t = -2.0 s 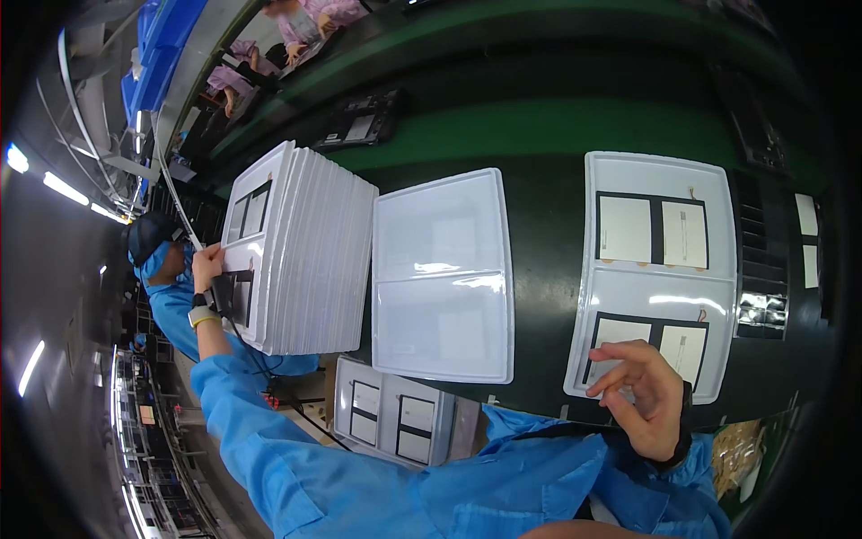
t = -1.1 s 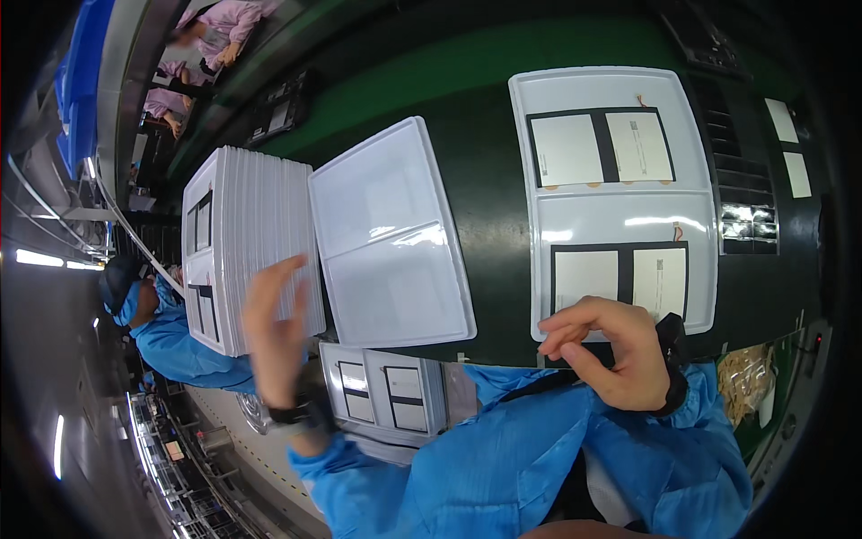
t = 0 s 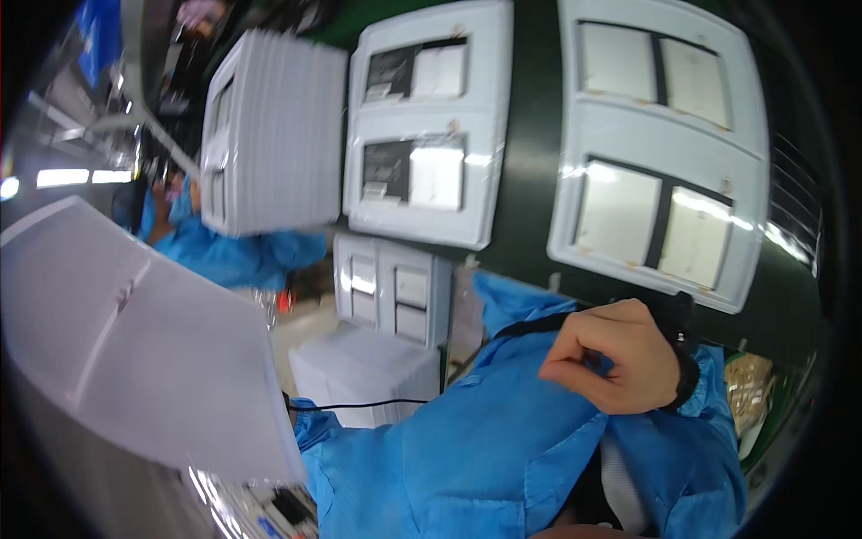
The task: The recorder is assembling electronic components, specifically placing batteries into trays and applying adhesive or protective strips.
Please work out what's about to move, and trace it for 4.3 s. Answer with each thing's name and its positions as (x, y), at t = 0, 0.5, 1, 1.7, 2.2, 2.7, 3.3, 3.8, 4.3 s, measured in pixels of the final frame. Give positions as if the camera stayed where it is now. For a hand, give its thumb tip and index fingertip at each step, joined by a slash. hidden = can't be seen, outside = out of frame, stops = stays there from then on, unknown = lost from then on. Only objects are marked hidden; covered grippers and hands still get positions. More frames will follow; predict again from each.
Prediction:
empty white plastic tray: (148, 350) (336, 408) (345, 394) hidden hidden hidden hidden hidden hidden
flat black and silver battery: (416, 71) (416, 71) (416, 71) (418, 73) outside outside outside outside outside
left hand: (155, 304)/(144, 292) (312, 421)/(310, 417) (323, 408)/(317, 403) (414, 104)/(392, 39) outside outside outside outside outside
right hand: (546, 374)/(558, 367) (533, 396)/(546, 389) (532, 379)/(544, 371) (582, 384)/(591, 376) (695, 10)/outside outside outside outside outside

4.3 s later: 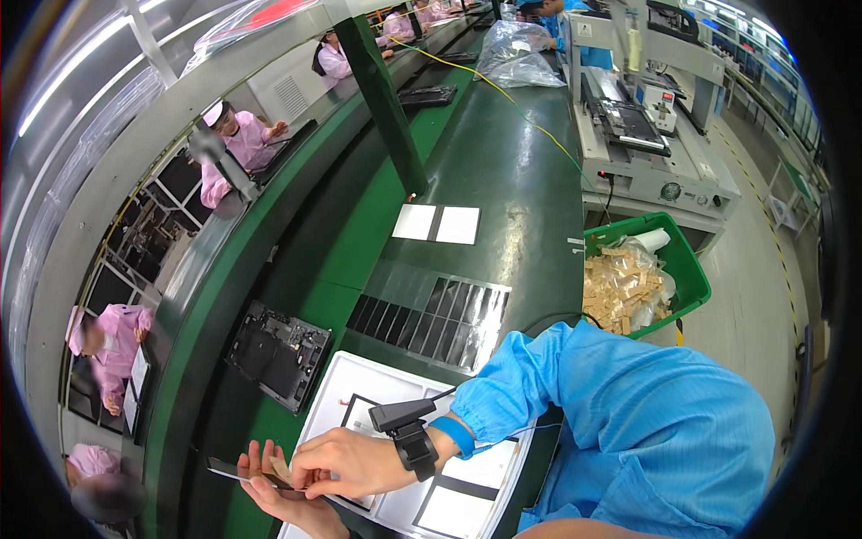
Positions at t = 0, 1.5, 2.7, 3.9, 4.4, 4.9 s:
flat black and silver battery: (267, 480) (276, 481) (305, 452) (273, 320) (247, 305) (263, 353)
black tablet chassis: (279, 354) (279, 354) (279, 354) (268, 379) (269, 370) (267, 378)
tan adhesive backing strips: (282, 469) (557, 165) hidden hidden hidden hidden
left hand: (248, 479)/(245, 452) (224, 484)/(269, 415) (219, 433)/(218, 428) (248, 383)/(231, 406) (291, 376)/(276, 372) (257, 378)/(265, 375)
right hand: (310, 492)/(306, 483) (578, 159)/(573, 153) (312, 398)/(309, 396) (288, 254)/(285, 250) (254, 252)/(247, 250) (261, 304)/(257, 304)

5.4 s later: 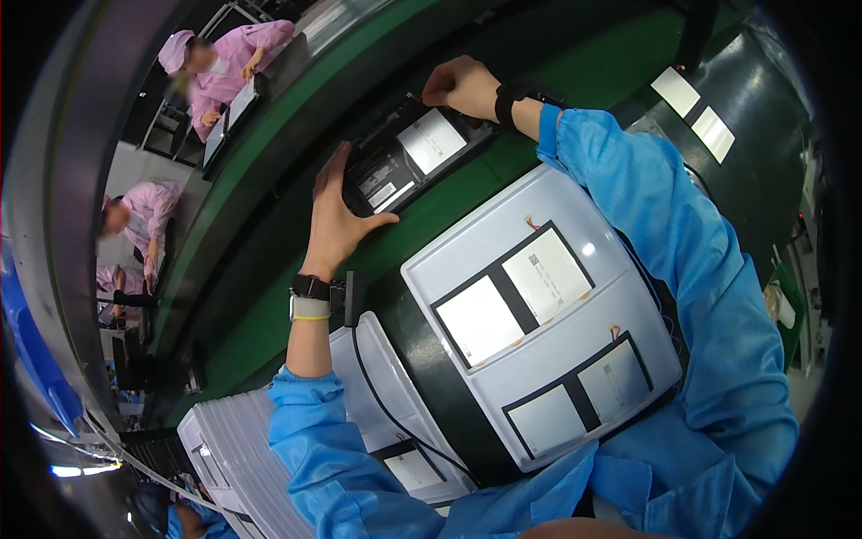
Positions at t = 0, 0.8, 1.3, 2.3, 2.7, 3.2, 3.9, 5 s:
flat black and silver battery: (408, 158) (393, 178) (382, 184) (370, 205) (358, 251) stops
flat black and silver battery: (401, 468) (401, 468) (401, 468) (401, 468) (392, 474) (369, 376) (453, 232) (411, 244)
black tablet chassis: (408, 155) (392, 170) (379, 176) (369, 188) (300, 266) stops
left hand: (393, 219)/(344, 145) (391, 227)/(361, 170) (391, 215)/(355, 176) (348, 310)/(326, 284) (413, 486)/(372, 451) (379, 355)/(337, 320) (437, 215)/(425, 193) (417, 227)/(370, 193)
right hand: (427, 100)/(430, 96) (447, 180)/(412, 119) (425, 196)/(395, 153) (402, 168)/(387, 137) (367, 171)/(363, 154) (504, 308)/(480, 273) (503, 138)/(495, 137) (464, 257)/(461, 249)

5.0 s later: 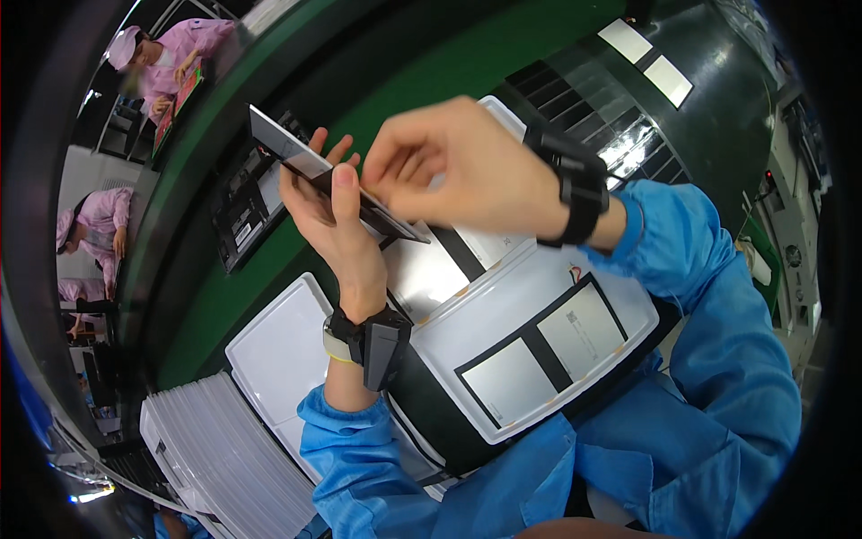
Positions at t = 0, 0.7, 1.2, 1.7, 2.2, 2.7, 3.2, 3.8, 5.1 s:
flat black and silver battery: (330, 178) (293, 200) (303, 206) (301, 192) (310, 197) (306, 204) (335, 186) (320, 202) (462, 44)
black tablet chassis: hidden hidden outside outside outside outside outside outside (344, 89)
tan adhesive backing strips: hidden (367, 197) (383, 227) (774, 178) hidden hidden hidden hidden hidden
left hand: (338, 162)/(297, 142) (281, 194)/(281, 155) (270, 211)/(301, 155) (263, 177)/(311, 142) (267, 186)/(319, 149) (269, 205)/(321, 161) (300, 183)/(346, 145) (290, 192)/(335, 158) (367, 109)/(359, 111)
right hand: (390, 190)/(388, 182) (395, 246)/(398, 229) (402, 216)/(404, 201) (795, 183)/(790, 176) (781, 171)/(772, 162) outside outside outside outside

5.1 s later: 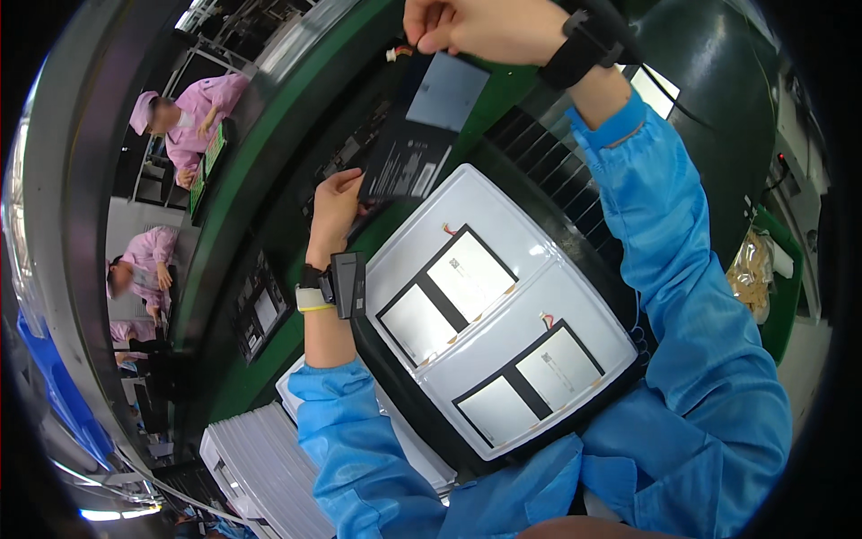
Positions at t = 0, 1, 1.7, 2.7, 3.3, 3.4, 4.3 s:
flat black and silver battery: (420, 132) (340, 125) (342, 149) (323, 230) (314, 244) (314, 245) (310, 256)
black tablet chassis: (346, 159) (360, 182) (353, 194) (331, 219) (320, 231) (320, 233) (310, 246)
left hand: (368, 176)/(364, 175) (378, 199)/(368, 193) (350, 200)/(347, 195) (334, 266)/(292, 215) (328, 273)/(293, 225) (328, 274)/(293, 228) (330, 276)/(301, 240)
right hand: (435, 39)/(428, 37) (376, 49)/(370, 44) (370, 73)/(365, 69) (346, 166)/(348, 158) (374, 221)/(343, 170) (372, 224)/(342, 175) (360, 247)/(324, 214)

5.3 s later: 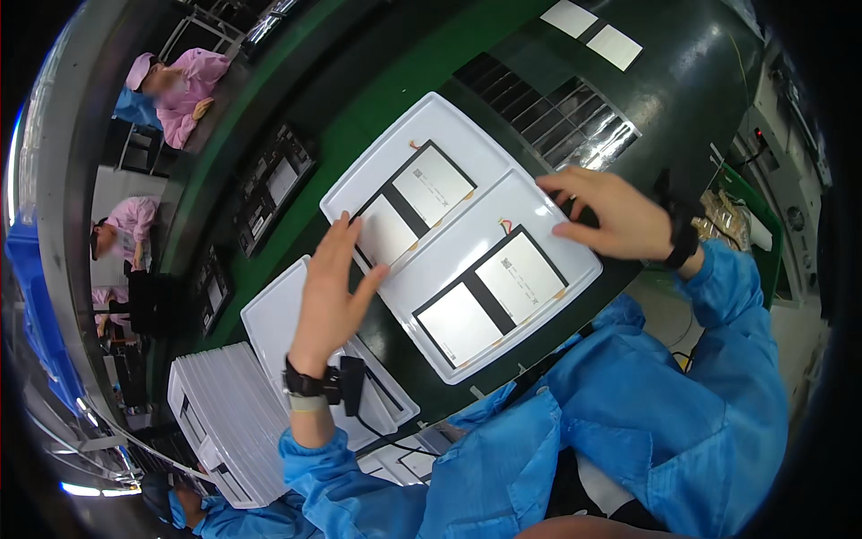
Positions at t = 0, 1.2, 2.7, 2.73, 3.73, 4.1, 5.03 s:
flat black and silver battery: (591, 32) (590, 37) (485, 140) (490, 136) outside (589, 13) (601, 19)
left hand: (379, 269)/(357, 219) (406, 222)/(397, 189) (479, 173)/(450, 81) (480, 170)/(445, 77) (473, 190)/(462, 155) (473, 191)/(462, 157) (419, 193)/(407, 159)
right hand: (562, 225)/(544, 182) (606, 75)/(628, 35) (544, 87)/(542, 80) (553, 78)/(552, 73) outside outside (623, 36)/(638, 11)

